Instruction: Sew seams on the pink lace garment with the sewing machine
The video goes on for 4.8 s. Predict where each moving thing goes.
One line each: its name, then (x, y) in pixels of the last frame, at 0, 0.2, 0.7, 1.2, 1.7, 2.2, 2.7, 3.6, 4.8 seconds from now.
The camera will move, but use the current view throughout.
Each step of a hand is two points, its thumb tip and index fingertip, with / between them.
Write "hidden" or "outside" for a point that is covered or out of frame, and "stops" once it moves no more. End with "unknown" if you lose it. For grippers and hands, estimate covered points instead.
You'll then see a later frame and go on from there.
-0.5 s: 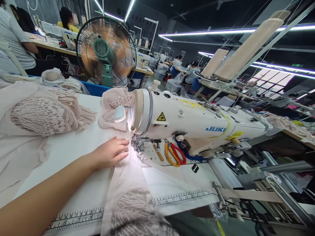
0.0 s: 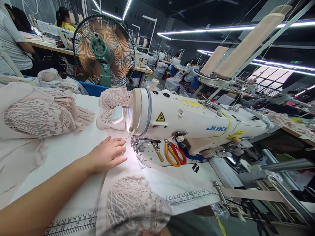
pink lace bra garment: (129, 197) (128, 195) (119, 182) (117, 184) (112, 181) (106, 177) (107, 175) (97, 163) (96, 153)
left hand: (126, 157)/(125, 154) (124, 158)/(124, 151) (116, 146)/(120, 141) (132, 170)/(130, 163) (130, 167)/(131, 154) (128, 161)/(129, 147) (107, 163)/(114, 146) (127, 183)/(136, 171) (126, 149)/(130, 147)

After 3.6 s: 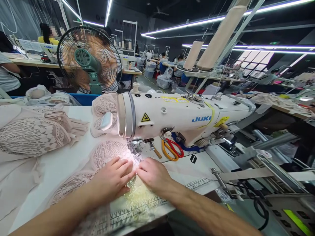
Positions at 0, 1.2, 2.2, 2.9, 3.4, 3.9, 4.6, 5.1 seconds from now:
pink lace bra garment: (96, 172) (94, 162) (113, 175) (115, 176) (116, 183) (118, 179) (119, 178) (119, 175)
left hand: (129, 186)/(135, 173) (123, 153)/(127, 151) unknown
right hand: (140, 170)/(144, 176) (140, 163)/(136, 163) (117, 206)/(114, 189) (129, 188)/(133, 194) (135, 184)/(132, 176) (138, 172)/(137, 175) (135, 168)/(133, 168) (134, 168)/(133, 161)

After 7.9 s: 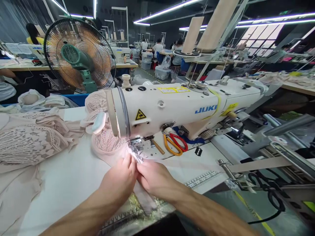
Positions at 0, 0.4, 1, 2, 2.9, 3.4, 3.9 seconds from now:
pink lace bra garment: (112, 147) (113, 146) (109, 140) (107, 138) (99, 129) (95, 117) (91, 106)
left hand: (130, 168)/(132, 162) (128, 172)/(131, 159) (122, 159)/(128, 154) (125, 163)/(129, 162) (118, 149)/(118, 146) unknown
right hand: (138, 175)/(139, 176) (146, 186)/(143, 182) (143, 182)/(138, 173) (135, 174)/(133, 161) (134, 174)/(131, 161) (134, 179)/(129, 167) (137, 174)/(130, 168)

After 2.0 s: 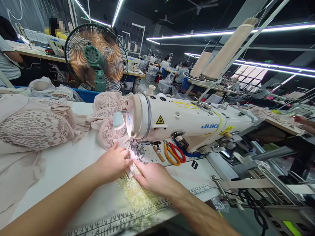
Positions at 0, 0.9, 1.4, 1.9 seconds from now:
pink lace bra garment: (113, 136) (108, 126) (107, 114) (105, 103)
left hand: (127, 163)/(130, 164) (123, 148)/(121, 146) unknown
right hand: (136, 176)/(134, 163) (134, 176)/(132, 163) (134, 181)/(129, 169) (137, 176)/(130, 169)

